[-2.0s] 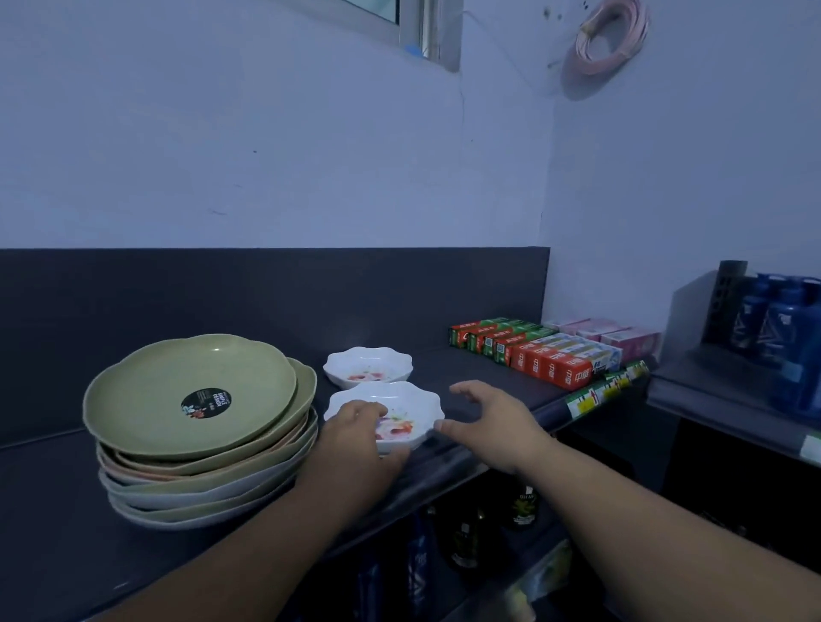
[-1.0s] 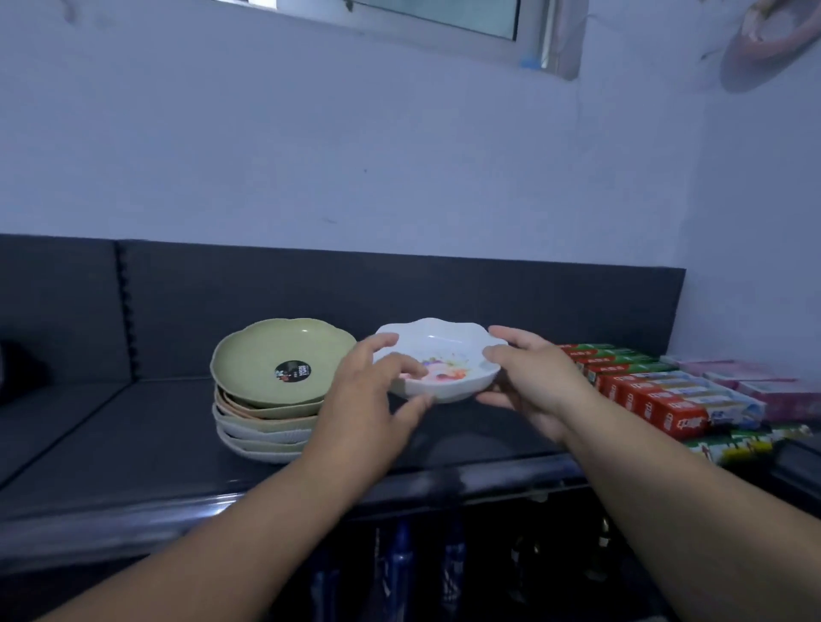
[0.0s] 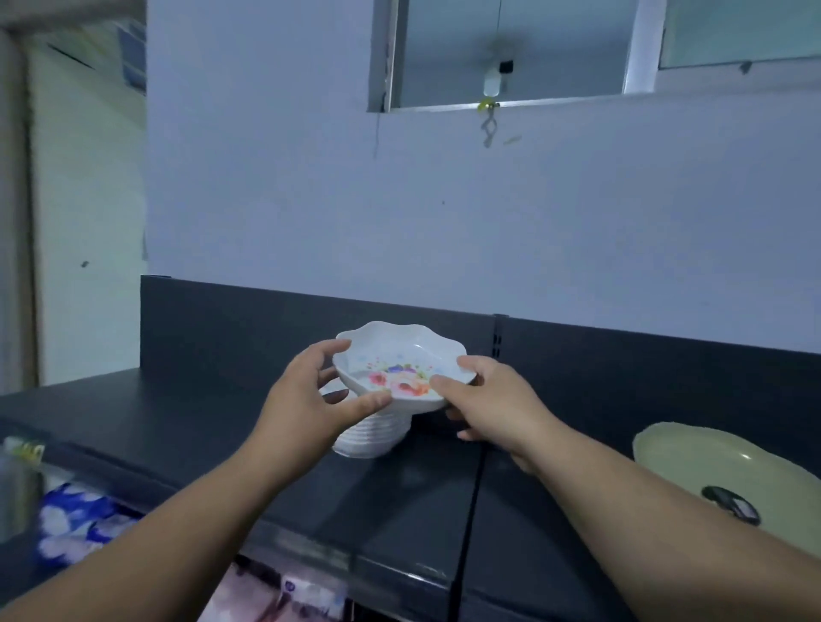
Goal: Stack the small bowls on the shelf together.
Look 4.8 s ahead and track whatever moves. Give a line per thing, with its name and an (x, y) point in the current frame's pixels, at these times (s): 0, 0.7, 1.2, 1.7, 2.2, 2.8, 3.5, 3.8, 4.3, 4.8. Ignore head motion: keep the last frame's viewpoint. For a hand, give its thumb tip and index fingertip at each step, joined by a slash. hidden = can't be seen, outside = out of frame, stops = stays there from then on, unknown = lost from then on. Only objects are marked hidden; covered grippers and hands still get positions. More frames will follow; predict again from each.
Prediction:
white floral scalloped bowl: (403, 367) (356, 364) (360, 388) (357, 388) (364, 388) (358, 391) stops
left hand: (387, 399)/(355, 341) (331, 371)/(315, 347) (332, 377)/(323, 358) (315, 371)/(313, 355) (326, 360)/(321, 341) (649, 406)/(621, 361) outside outside outside outside
right hand: (433, 374)/(457, 352) (345, 368)/(379, 357) (354, 391)/(373, 392) (370, 399)/(358, 397) (378, 400)/(379, 385) (667, 424)/(679, 404) outside outside outside outside

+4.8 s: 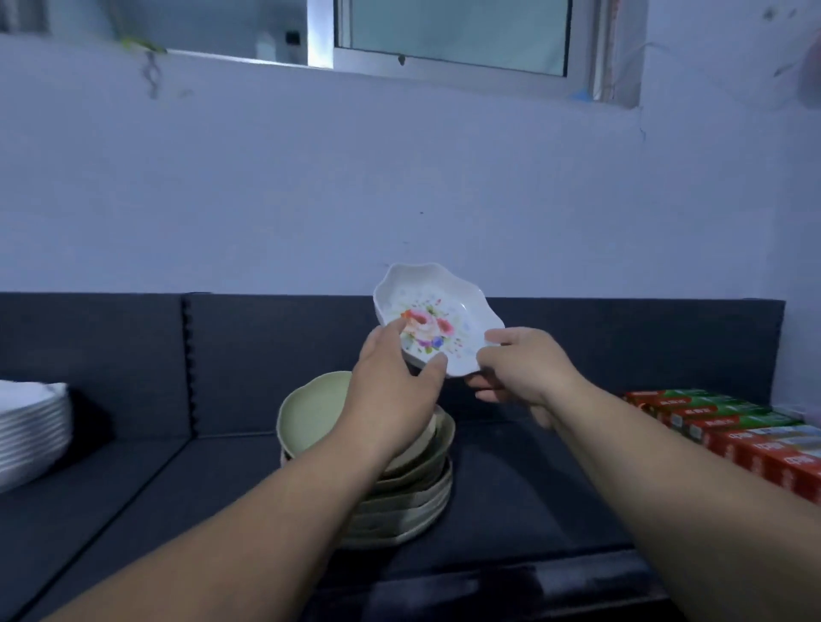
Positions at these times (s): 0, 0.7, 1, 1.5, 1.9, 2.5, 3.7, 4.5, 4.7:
white floral scalloped bowl: (436, 321) outside outside outside outside outside outside outside outside
left hand: (441, 349)/(405, 309) outside outside outside outside outside outside outside outside
right hand: (481, 362)/(484, 337) (84, 422)/(122, 381) (70, 395)/(105, 364) (51, 370)/(82, 354) (3, 378)/outside outside outside/(55, 380) outside/(64, 378) outside/(48, 393)

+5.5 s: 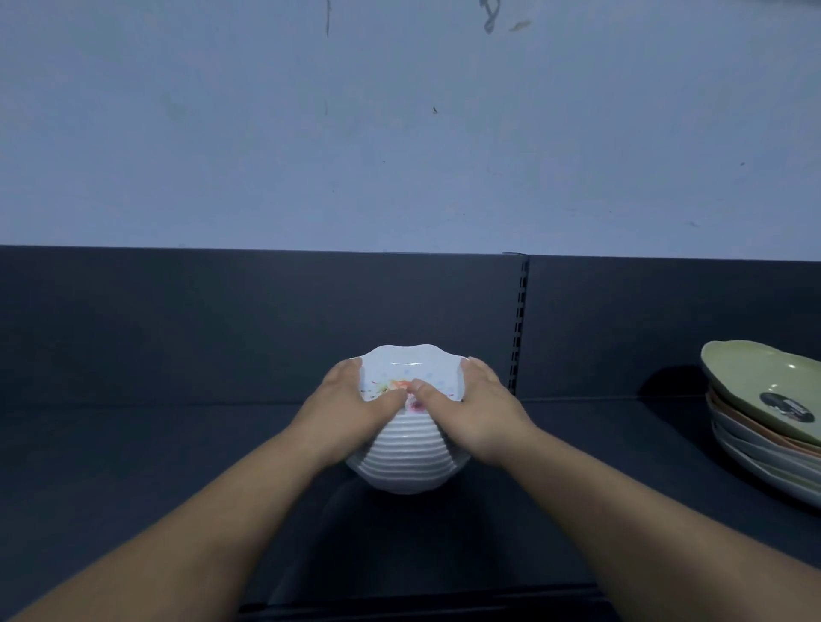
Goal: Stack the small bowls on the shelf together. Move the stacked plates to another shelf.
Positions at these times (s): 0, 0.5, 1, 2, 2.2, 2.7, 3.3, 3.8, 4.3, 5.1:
white floral scalloped bowl: (410, 377) (425, 369) stops
stack of plates with green top plate: (770, 413) (770, 413) (770, 413) (794, 439) (793, 443) (745, 432) (735, 431) (732, 437) (758, 434) (755, 431)
left hand: (406, 384)/(367, 352) (444, 354)/(401, 318) (764, 379)/(689, 343) (735, 397)/(716, 380) (745, 402)/(713, 377) (713, 379)/(664, 357) (688, 386)/(677, 390) (715, 386)/(673, 375) (796, 404)/(697, 366) (789, 413)/(703, 396)
right hand: (416, 377)/(463, 353) (473, 356)/(505, 333) (775, 323)/(762, 309) outside outside outside outside/(818, 383) outside/(820, 383) outside/(814, 381) outside

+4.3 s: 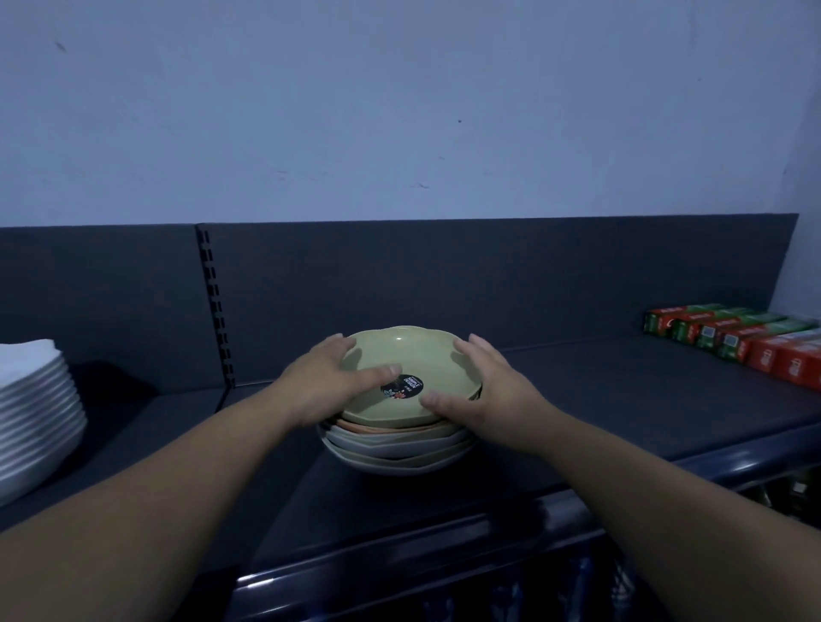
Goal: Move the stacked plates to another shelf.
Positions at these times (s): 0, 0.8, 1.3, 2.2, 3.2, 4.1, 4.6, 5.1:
left hand: (397, 363)/(356, 331) (386, 373)/(350, 362) (441, 422)/(431, 420) (335, 340)/(339, 356) (339, 367)/(335, 377) (326, 351)/(305, 351) (340, 321)/(331, 318) (355, 342)/(343, 353)
right hand: (417, 396)/(453, 335) (431, 375)/(460, 344) (448, 419)/(457, 360) (432, 350)/(436, 366) (434, 326)/(463, 336) (436, 344)/(460, 336) (442, 343)/(480, 340) (428, 336)/(470, 338)

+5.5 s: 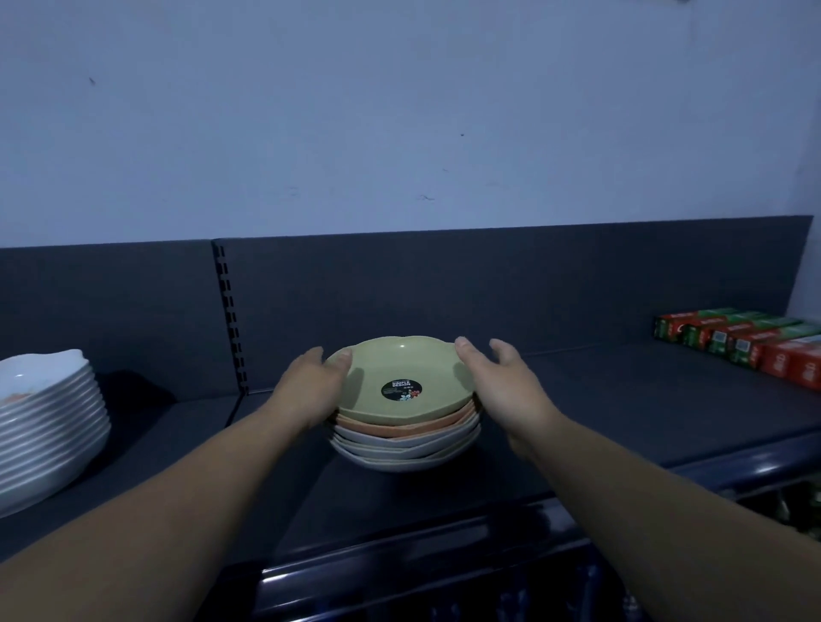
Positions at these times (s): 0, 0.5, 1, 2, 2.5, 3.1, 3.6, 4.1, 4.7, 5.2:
stack of plates with green top plate: (404, 399) (397, 397) (395, 397) (392, 393) (395, 396) (405, 396) (404, 393) (402, 396) (408, 381) (288, 470)
left hand: (346, 348)/(325, 349) (336, 361)/(323, 367) (361, 338)/(340, 329) (331, 351)/(348, 380) (352, 372)/(359, 368) (324, 359)/(348, 377) (330, 356)/(334, 354) (331, 369)/(341, 365) (331, 364)/(341, 345) (136, 471)/(144, 428)
right hand: (462, 333)/(492, 333) (451, 349)/(464, 342) (424, 343)/(446, 328) (454, 346)/(460, 363) (462, 357)/(459, 354) (466, 344)/(459, 344) (464, 349)/(465, 339) (465, 352)/(458, 354) (482, 355)/(469, 316) (396, 374)/(369, 340)

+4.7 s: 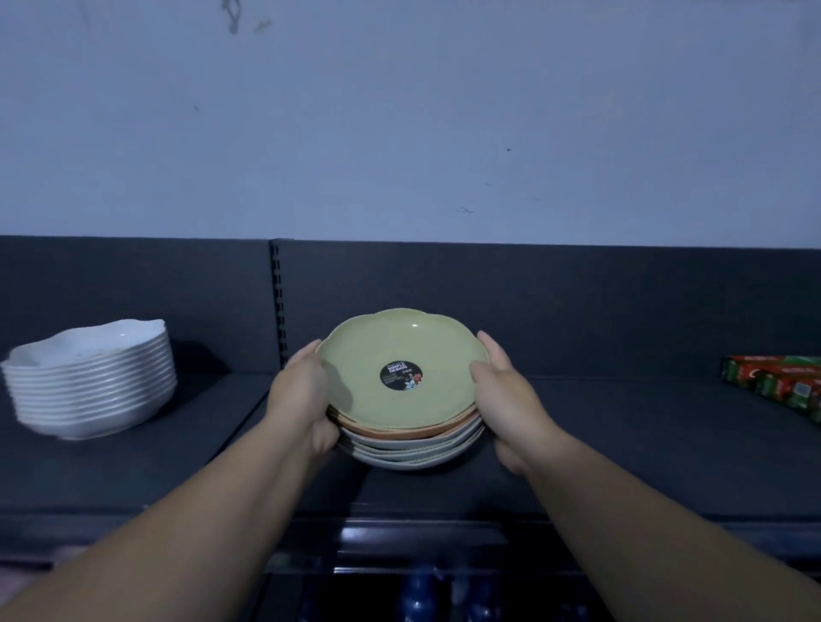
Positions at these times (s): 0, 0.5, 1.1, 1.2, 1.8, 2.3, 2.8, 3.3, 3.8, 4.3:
stack of plates with green top plate: (403, 383) (264, 438) hidden hidden hidden hidden hidden hidden hidden hidden
left hand: (335, 358)/(347, 342) (149, 414)/(164, 384) unknown
right hand: (477, 369)/(476, 330) (367, 373)/(356, 340) unknown

